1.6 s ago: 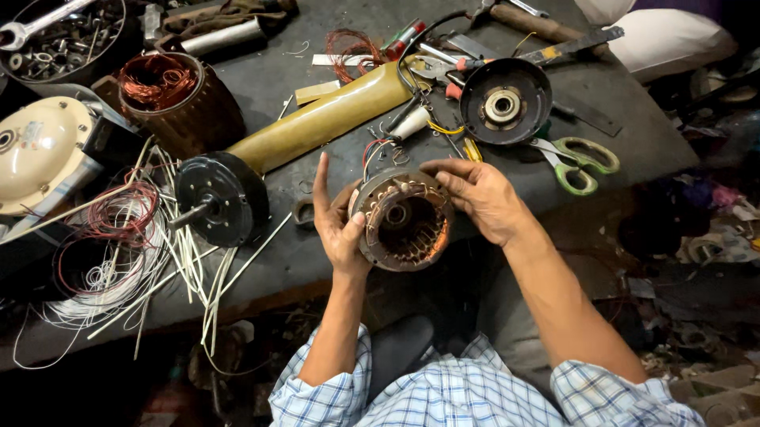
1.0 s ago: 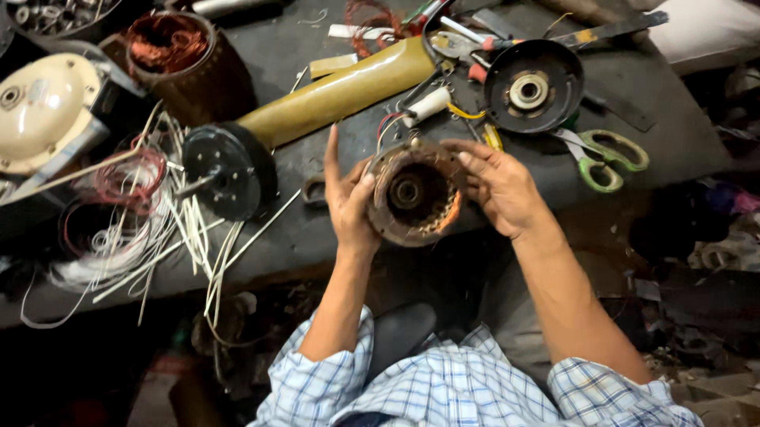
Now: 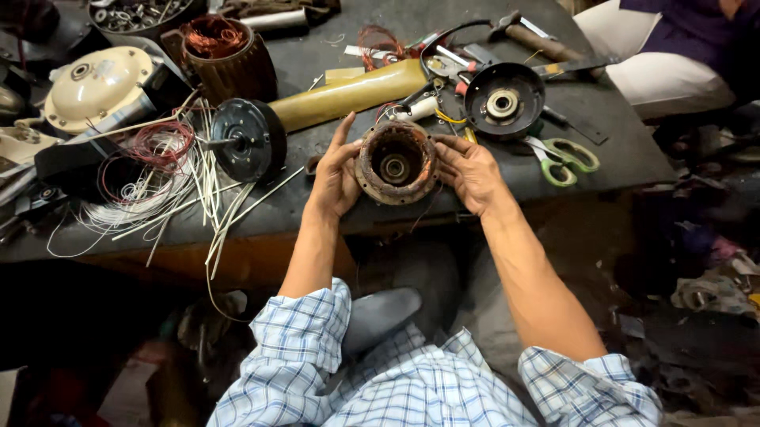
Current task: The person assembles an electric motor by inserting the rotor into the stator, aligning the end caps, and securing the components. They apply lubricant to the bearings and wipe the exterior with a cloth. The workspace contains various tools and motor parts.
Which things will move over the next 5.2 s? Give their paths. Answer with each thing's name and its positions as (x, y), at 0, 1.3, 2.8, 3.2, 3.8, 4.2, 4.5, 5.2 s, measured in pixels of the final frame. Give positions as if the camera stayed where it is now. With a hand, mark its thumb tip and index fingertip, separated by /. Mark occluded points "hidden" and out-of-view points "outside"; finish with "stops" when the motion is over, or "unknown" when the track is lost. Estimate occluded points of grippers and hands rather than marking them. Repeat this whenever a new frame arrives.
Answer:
motor stator with copper windings: (397, 163) (394, 158) (390, 147) (386, 155) (395, 152) (377, 162) stops
black motor end cap: (247, 140) (247, 140) (247, 140) (247, 140) (247, 140) (247, 140) (247, 140) (239, 113)
rotor with steel shaft: (222, 142) (222, 142) (222, 142) (222, 142) (222, 142) (222, 142) (220, 136) (215, 121)
left hand: (356, 147)/(354, 113) (359, 142)/(356, 108) (362, 123)/(350, 98) (368, 143)/(350, 114) (370, 136)/(352, 102) (327, 162)/(278, 124) (277, 133)/(145, 108) (264, 124)/(152, 101)
right hand: (440, 146)/(433, 140) (423, 115)/(417, 101) (398, 75)/(396, 69) (489, 71)/(489, 70) (472, 170)/(464, 158) (481, 165)/(475, 149) stops

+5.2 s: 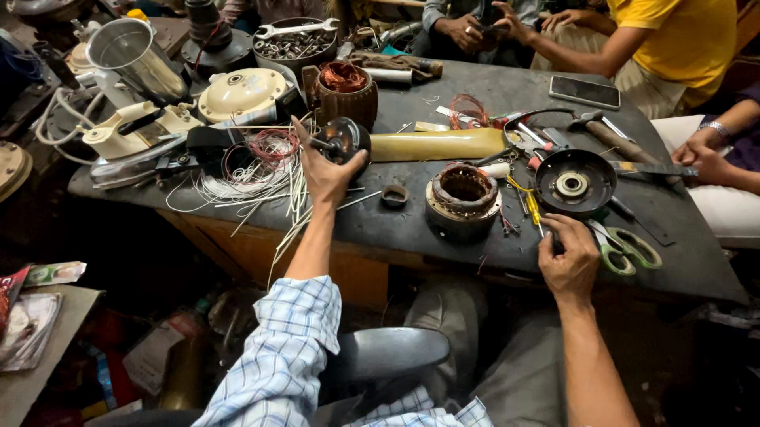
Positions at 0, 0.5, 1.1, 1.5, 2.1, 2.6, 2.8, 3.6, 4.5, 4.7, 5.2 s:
black motor end cap: (344, 144) (308, 164) (401, 245) (427, 256) (402, 245) (433, 268) (443, 277) (455, 293) (437, 285) (432, 282) (426, 299)
rotor with steel shaft: (325, 145) (335, 159) (428, 255) (446, 265) (463, 282) (483, 302) (499, 310) (511, 334) (466, 304) (463, 300) (451, 310)
left hand: (362, 156)/(286, 119) (290, 164)/(277, 149) (377, 244)/(375, 201) (409, 275)/(383, 197) (385, 252)/(375, 189) (421, 309)/(394, 195) (435, 322)/(409, 198) (443, 346)/(424, 215) (418, 297)/(399, 227) (418, 297)/(403, 229) (408, 272)/(434, 257)
right hand: (550, 234)/(546, 219) (555, 231)/(556, 214) (414, 285)/(424, 217) (442, 265)/(435, 241) (446, 314)/(465, 247) (491, 307)/(479, 272) (507, 334)/(492, 282) (537, 327)/(488, 301) (455, 333)/(468, 277) (456, 326)/(465, 276) (439, 341)/(466, 275)

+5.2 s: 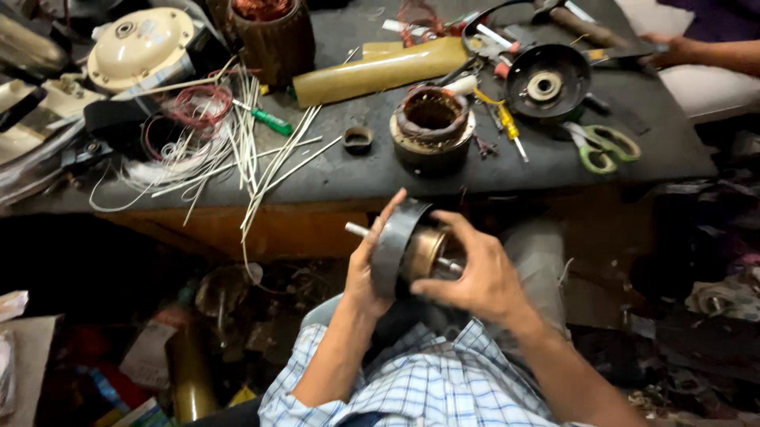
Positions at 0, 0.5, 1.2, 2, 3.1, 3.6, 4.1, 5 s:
black motor end cap: (398, 248) (383, 254) (387, 267) (367, 245) (347, 207) (308, 186) (304, 172) (306, 200)
rotor with steel shaft: (425, 254) (413, 257) (405, 266) (391, 238) (373, 207) (317, 184) (313, 181) (313, 200)
black end cap with silver bearing: (547, 82) (547, 82) (547, 82) (547, 82) (547, 82) (538, 71) (610, 43) (589, 47)
left hand: (372, 224)/(398, 202) (372, 242)/(398, 231) (389, 244)/(413, 220) (362, 227)/(382, 210) (336, 173)/(356, 156) (305, 158)/(314, 141) (319, 156)/(312, 141) (309, 166)/(314, 151)
right hand: (416, 290)/(434, 216) (406, 299)/(430, 220) (451, 276)/(463, 207) (423, 234)/(431, 222) (492, 168)/(496, 160) (542, 122)/(562, 104) (611, 107)/(641, 98) (613, 124)/(633, 102)

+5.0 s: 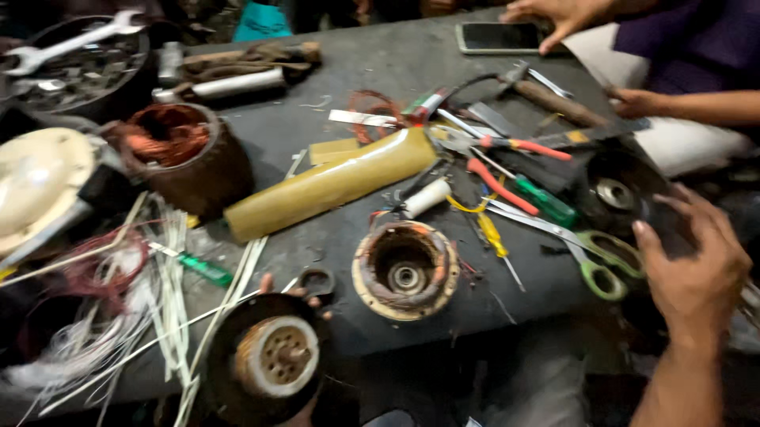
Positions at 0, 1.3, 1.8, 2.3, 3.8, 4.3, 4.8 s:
black motor end cap: (268, 359) outside outside hidden outside (220, 219) (266, 158)
rotor with steel shaft: (278, 356) outside outside hidden outside (239, 217) (286, 161)
small red lubricant can: hidden outside outside outside (553, 230) (534, 218) (529, 215)
left hand: (266, 317)/(271, 276) outside/(208, 399) outside outside (169, 417)/(188, 350) (212, 194)/(234, 145) (261, 147)/(283, 107)
right hand: (640, 230)/(664, 207) (315, 388)/(303, 372) outside outside (539, 251)/(588, 204) (546, 250)/(575, 216) (551, 251)/(590, 225)

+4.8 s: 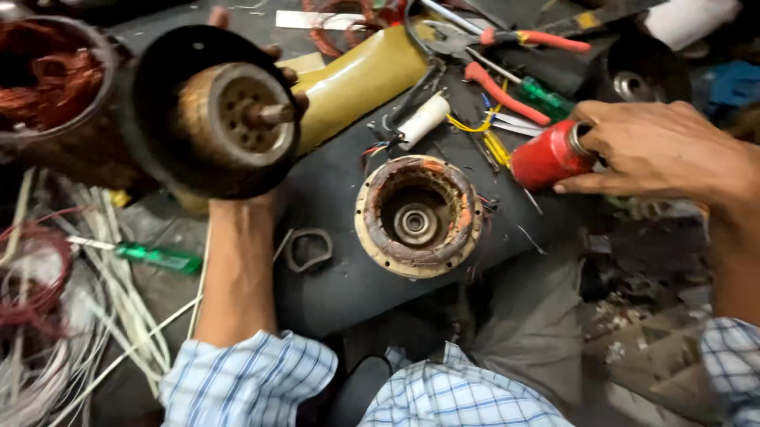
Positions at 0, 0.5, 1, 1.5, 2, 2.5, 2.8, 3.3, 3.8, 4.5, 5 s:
black motor end cap: (207, 111) (219, 108) (214, 110) (210, 108) (209, 108) (209, 110) (209, 110) (214, 110) (211, 94) (212, 98) (218, 98)
rotor with steel shaft: (239, 114) (253, 110) (252, 113) (248, 111) (246, 110) (245, 112) (245, 112) (246, 112) (243, 96) (241, 101) (250, 99)
small red lubricant can: (550, 155) (555, 155) (550, 153) (550, 153) (550, 153) (550, 153) (550, 153) (550, 153) (550, 153) (568, 139) (558, 135)
left hand: (199, 97)/(213, 24) (209, 82)/(223, 28) (207, 96)/(231, 41) (202, 94)/(253, 56) (203, 98)/(256, 64) (197, 97)/(258, 67) (198, 98)/(256, 67) (194, 91)/(221, 34) (184, 71)/(223, 22) (198, 65)/(219, 26) (187, 78)/(225, 27)
right hand: (569, 192)/(607, 159) (579, 194)/(601, 147) (602, 192)/(607, 125) (459, 258)/(429, 215) (450, 275)/(431, 219) (461, 278)/(423, 222) (458, 280)/(414, 226) (570, 195)/(543, 125) (586, 192)/(599, 145) (586, 183)/(613, 150) (578, 186)/(540, 146)

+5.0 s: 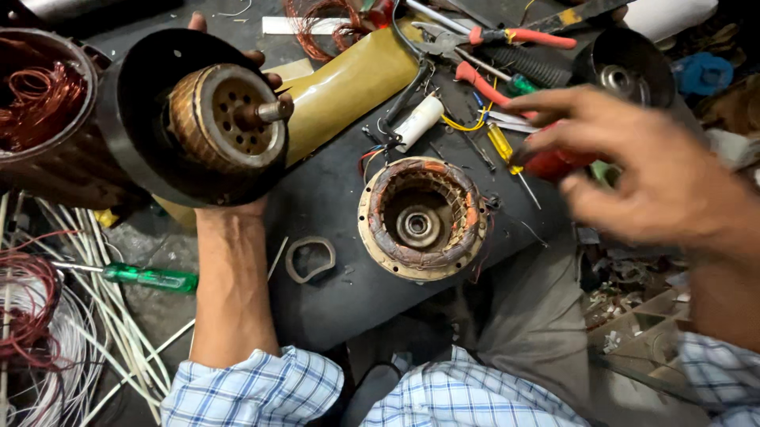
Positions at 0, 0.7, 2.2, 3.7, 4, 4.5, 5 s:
black motor end cap: (192, 119) (179, 120) (183, 114) (229, 117) (238, 117) (233, 115) (224, 121)
rotor with steel shaft: (227, 117) (217, 120) (220, 112) (276, 119) (284, 120) (278, 117) (274, 125)
left hand: (157, 100)/(194, 42) (169, 105)/(182, 39) (141, 96)/(190, 28) (200, 66)/(231, 14) (215, 73)/(242, 25) (201, 78)/(234, 29) (201, 103)/(228, 51)
right hand: (575, 193)/(534, 153) (464, 255)/(422, 219) (505, 238)/(490, 162) (390, 142)/(327, 88) (400, 146)/(344, 101) (447, 164)/(399, 122) (476, 292)/(428, 230)

